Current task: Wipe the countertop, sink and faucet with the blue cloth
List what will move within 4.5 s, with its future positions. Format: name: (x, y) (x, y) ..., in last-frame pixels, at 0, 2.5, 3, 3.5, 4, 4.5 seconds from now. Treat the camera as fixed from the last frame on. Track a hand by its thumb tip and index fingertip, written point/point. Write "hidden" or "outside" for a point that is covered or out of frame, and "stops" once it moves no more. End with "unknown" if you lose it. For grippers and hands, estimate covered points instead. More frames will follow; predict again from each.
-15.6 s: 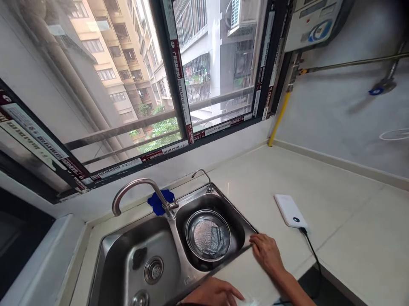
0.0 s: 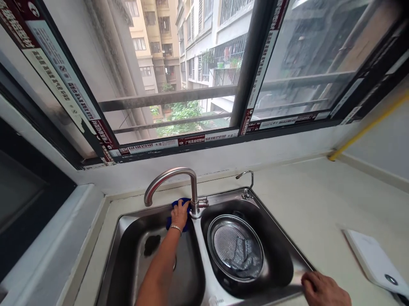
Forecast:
blue cloth: (178, 214) (112, 245) (117, 229) (116, 238) (106, 274) outside
left hand: (184, 210)/(189, 201) (116, 233)/(115, 227) (122, 218)/(120, 212) (118, 231)/(114, 225) (106, 267)/(104, 257) outside

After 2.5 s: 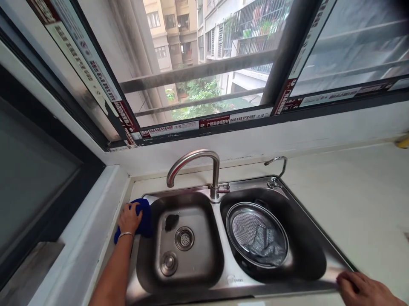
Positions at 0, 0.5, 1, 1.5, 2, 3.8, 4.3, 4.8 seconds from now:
blue cloth: (137, 219) (140, 206) (140, 214) (134, 242) (129, 281) (126, 288) (129, 266) (137, 224)
left hand: (140, 210)/(138, 205) (144, 198)/(142, 192) (142, 208)/(138, 203) (134, 237)/(131, 228) (120, 283)/(119, 268) (124, 280)/(123, 266) (132, 254)/(129, 246) (141, 214)/(138, 210)

